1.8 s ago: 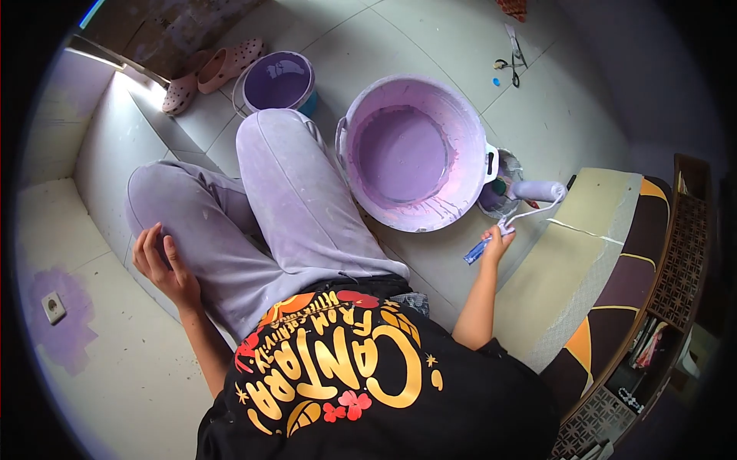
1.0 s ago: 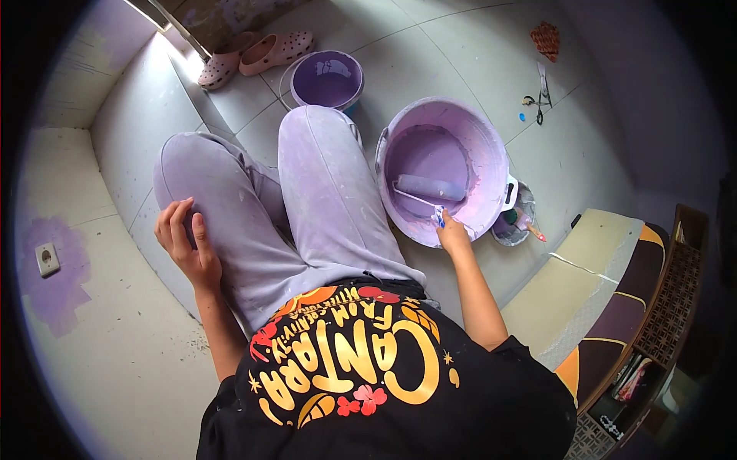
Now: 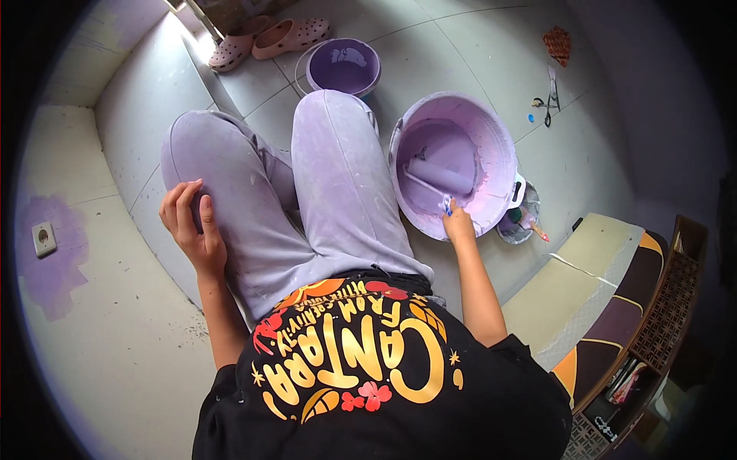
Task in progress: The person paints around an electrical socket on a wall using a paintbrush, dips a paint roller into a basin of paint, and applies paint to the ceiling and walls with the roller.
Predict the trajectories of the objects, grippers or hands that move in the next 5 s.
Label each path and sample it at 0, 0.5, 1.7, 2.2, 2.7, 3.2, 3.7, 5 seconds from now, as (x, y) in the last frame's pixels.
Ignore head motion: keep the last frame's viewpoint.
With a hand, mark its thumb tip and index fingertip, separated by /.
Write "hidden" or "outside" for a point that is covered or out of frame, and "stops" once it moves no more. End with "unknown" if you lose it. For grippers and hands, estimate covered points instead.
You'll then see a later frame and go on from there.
paint roller with blue handle: (439, 177) (440, 172) (435, 189) (447, 145) (436, 189) (449, 152) (450, 148) (429, 193)
right hand: (447, 215)/(454, 198) (443, 214)/(453, 197) (445, 223)/(454, 207) (453, 179)/(462, 163) (447, 218)/(454, 201) (462, 170)/(465, 174) (448, 170)/(452, 175) (430, 223)/(445, 206)

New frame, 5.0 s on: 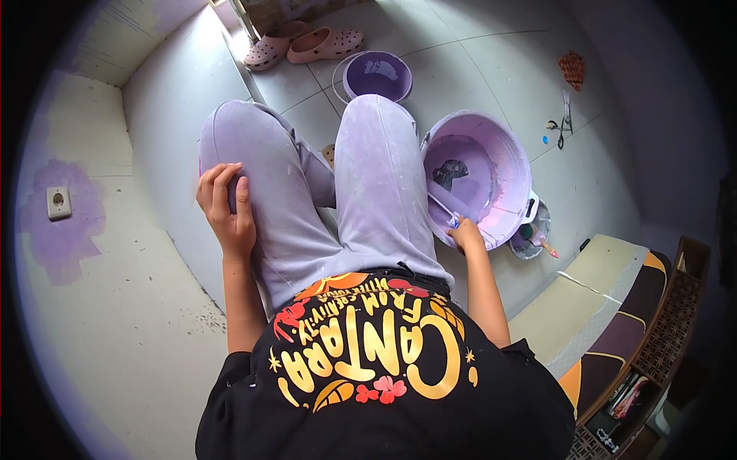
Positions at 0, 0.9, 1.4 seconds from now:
paint roller with blue handle: (449, 204) (487, 1) hidden

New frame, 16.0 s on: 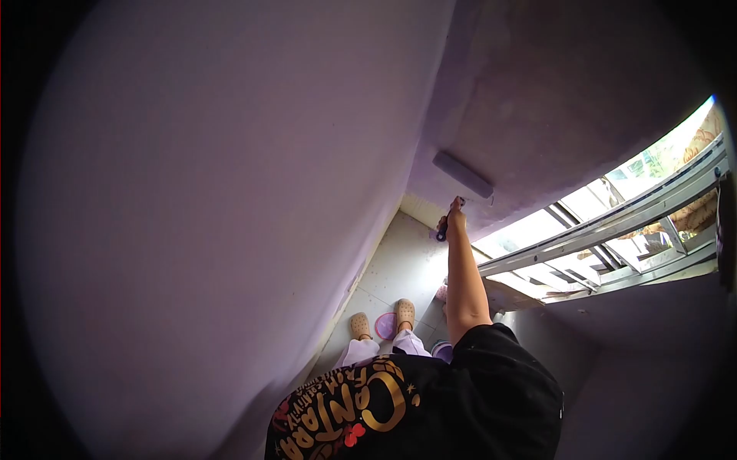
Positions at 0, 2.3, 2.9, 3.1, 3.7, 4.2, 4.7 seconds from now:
paint roller with blue handle: hidden (452, 176) (460, 166) (457, 166) (421, 215) (427, 219) (437, 219)

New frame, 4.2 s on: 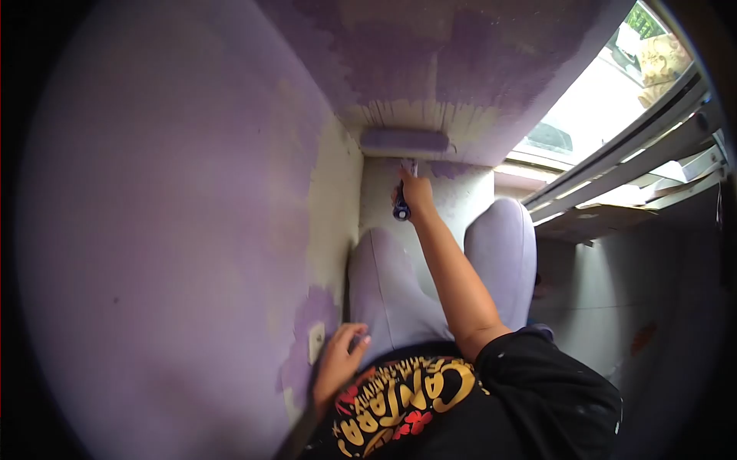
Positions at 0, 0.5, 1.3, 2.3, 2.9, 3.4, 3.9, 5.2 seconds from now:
paint roller with blue handle: (404, 140) (423, 125) (438, 167) (474, 105) (452, 142) (445, 163) (435, 173) (532, 110)
left hand: (367, 339)/(365, 330) (411, 216)/(402, 210) (417, 247)/(411, 242) (417, 241)/(413, 238) (423, 236)/(415, 237) (452, 188)/(455, 202) (442, 216)/(439, 217) (506, 163)/(504, 158)
right hand: (398, 168)/(400, 182) (414, 175)/(418, 182) (439, 193)/(441, 205) (468, 175)/(465, 182) (453, 190)/(453, 207) (448, 202)/(448, 207) (475, 253)/(478, 238) (472, 238)/(471, 231)

